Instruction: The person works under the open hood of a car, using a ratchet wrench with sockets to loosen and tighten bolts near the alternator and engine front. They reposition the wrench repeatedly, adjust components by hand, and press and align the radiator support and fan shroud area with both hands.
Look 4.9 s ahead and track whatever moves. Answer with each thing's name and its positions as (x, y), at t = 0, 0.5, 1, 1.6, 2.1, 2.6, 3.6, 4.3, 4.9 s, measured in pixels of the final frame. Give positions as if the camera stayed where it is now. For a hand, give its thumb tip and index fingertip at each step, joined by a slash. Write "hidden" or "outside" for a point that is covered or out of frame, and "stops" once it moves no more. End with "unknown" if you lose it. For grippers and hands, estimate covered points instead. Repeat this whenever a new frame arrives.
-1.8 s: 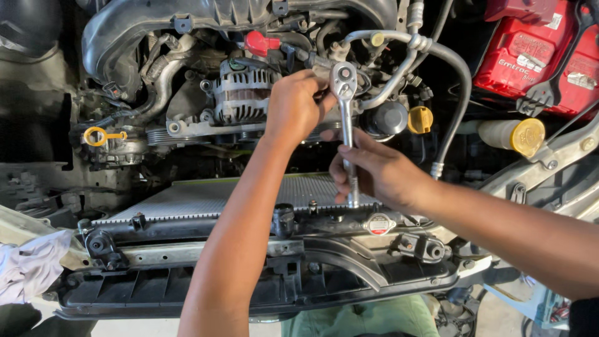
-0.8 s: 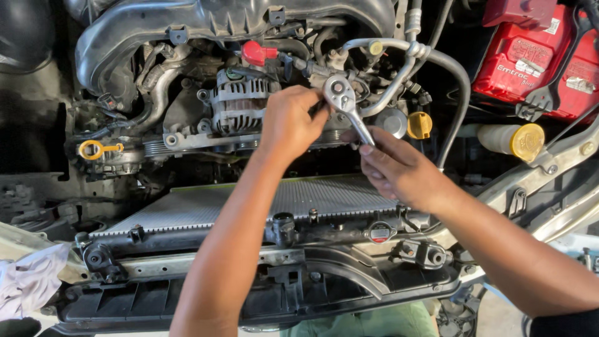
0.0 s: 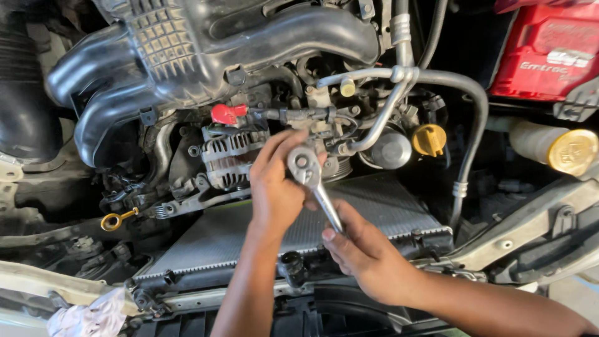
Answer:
chrome ratchet wrench with extension and socket: (321, 195) (316, 194) (311, 195) (314, 196) (328, 188) (326, 187) (317, 192) (343, 169) (341, 180)
left hand: (315, 162)/(307, 146) (312, 158)/(304, 135) (308, 156)/(305, 139) (317, 141)/(301, 147) (322, 153)/(315, 136) (323, 140)/(313, 131) (318, 139)/(305, 145) (323, 144)/(313, 142) (320, 151)/(323, 136)
right hand: (324, 237)/(307, 209) (326, 235)/(314, 211) (328, 243)/(315, 208) (330, 246)/(316, 197) (344, 236)/(325, 197) (341, 240)/(322, 193) (331, 249)/(314, 202) (378, 193)/(359, 165) (378, 199)/(354, 167)

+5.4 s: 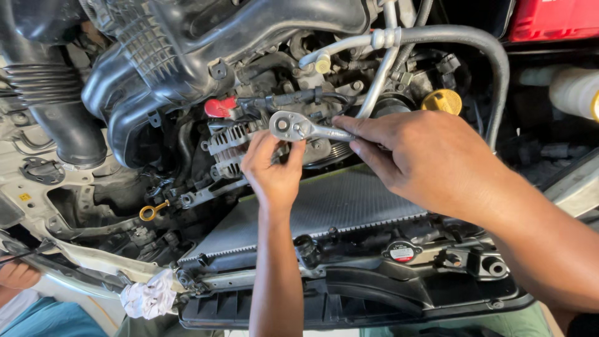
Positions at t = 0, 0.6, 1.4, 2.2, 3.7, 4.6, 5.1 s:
chrome ratchet wrench with extension and socket: (323, 132) (324, 148) (323, 143) (322, 150) (320, 149) (323, 134) (328, 145)
left hand: (300, 140)/(290, 129) (291, 153)/(290, 136) (300, 142)/(288, 134) (305, 135)/(286, 135) (305, 127)/(289, 135) (303, 135)/(292, 124) (304, 147)/(295, 137)
right hand: (357, 149)/(338, 120) (359, 168)/(339, 138) (353, 168)/(332, 139) (352, 169)/(324, 134) (351, 163)/(327, 129) (356, 151)/(334, 124) (354, 169)/(327, 145)

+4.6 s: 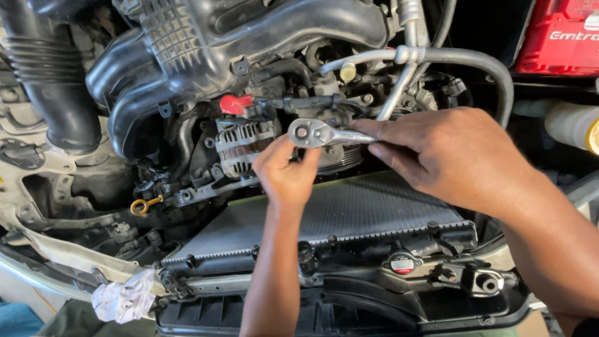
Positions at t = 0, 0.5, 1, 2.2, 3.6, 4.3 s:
chrome ratchet wrench with extension and socket: (342, 137) (347, 148) (342, 157) (350, 164) (354, 173) (351, 175)
left hand: (317, 137)/(308, 125) (318, 150)/(311, 138) (316, 151)/(306, 146) (319, 161)/(311, 152) (329, 162)/(317, 156) (324, 176)/(319, 164)
right hand: (379, 155)/(358, 126) (376, 173)/(351, 146) (366, 195)/(349, 165) (369, 197)/(364, 168) (367, 213)/(362, 183) (367, 207)/(368, 174)

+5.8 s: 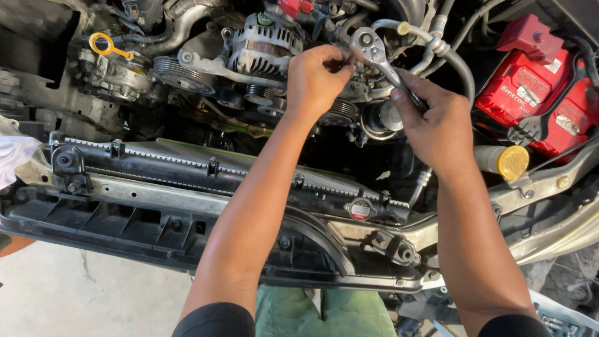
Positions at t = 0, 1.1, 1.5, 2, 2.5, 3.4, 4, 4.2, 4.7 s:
chrome ratchet wrench with extension and socket: (387, 68) (400, 82) (445, 128) (457, 137) (457, 135) (441, 131) (442, 142) stops
long grey metal bracket: (267, 82) (267, 82) (267, 82) (267, 82) (267, 82) (267, 82) (283, 65) (282, 62) (286, 48)
left hand: (352, 68)/(343, 56) (337, 58)/(353, 52) (339, 60)/(355, 60) (345, 56)/(355, 62) (345, 56)/(347, 59) (314, 73)/(306, 43) (313, 74)/(306, 61) (317, 73)/(308, 60) (336, 61)/(314, 44)
right hand: (393, 92)/(400, 71) (409, 102)/(411, 79) (446, 145)/(451, 129) (458, 148)/(460, 141) (456, 153)/(461, 138) (441, 144)/(432, 114) (441, 157)/(435, 124) stops

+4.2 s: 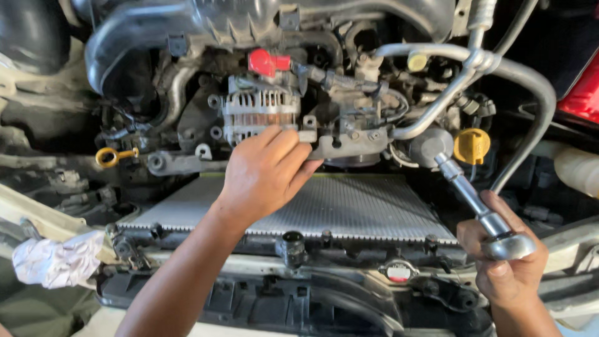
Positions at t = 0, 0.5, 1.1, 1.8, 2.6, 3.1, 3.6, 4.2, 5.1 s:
chrome ratchet wrench with extension and socket: (499, 234) (500, 233) (485, 247) (480, 236) (494, 278) (489, 301) (463, 285) (453, 255) (451, 235)
long grey metal bracket: (276, 156) (272, 156) (273, 165) (269, 166) (272, 162) (267, 168) (269, 174) (268, 171) (269, 188)
left hand: (316, 168)/(301, 160) (332, 163)/(300, 154) (352, 161)/(303, 162) (327, 171)/(302, 163) (149, 182)/(169, 186) (119, 181)/(143, 195) (139, 190)/(148, 216) (163, 184)/(171, 176) (175, 213)/(179, 206)
right hand: (497, 267)/(491, 195) (496, 265)/(490, 194) (479, 277)/(480, 210) (470, 265)/(473, 206) (483, 306)/(495, 253) (478, 328)/(489, 271) (455, 309)/(459, 273) (443, 282)/(460, 228) (438, 262)/(456, 208)

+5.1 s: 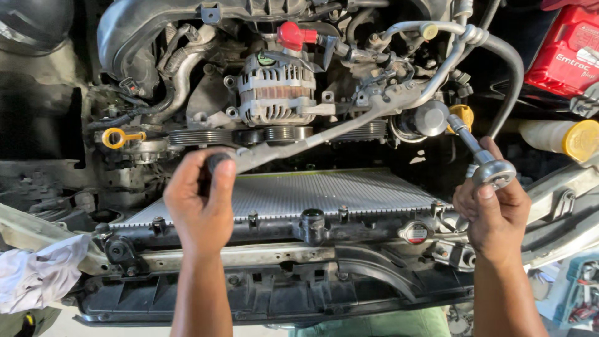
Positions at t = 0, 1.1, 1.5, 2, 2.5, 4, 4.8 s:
chrome ratchet wrench with extension and socket: (489, 167) (490, 205) (497, 170) (597, 260) outside outside outside
long grey metal bracket: (320, 139) (310, 125) (308, 122) (280, 120) (308, 115) stops
left hand: (229, 163)/(228, 160) (204, 138)/(214, 133) (200, 128)/(213, 127) (186, 142)/(207, 156) (361, 214)/(354, 211) (458, 253)/(455, 232) outside
right hand: (484, 188)/(487, 146) (487, 225)/(490, 193) (485, 195)/(506, 149) (592, 278)/outside outside outside outside

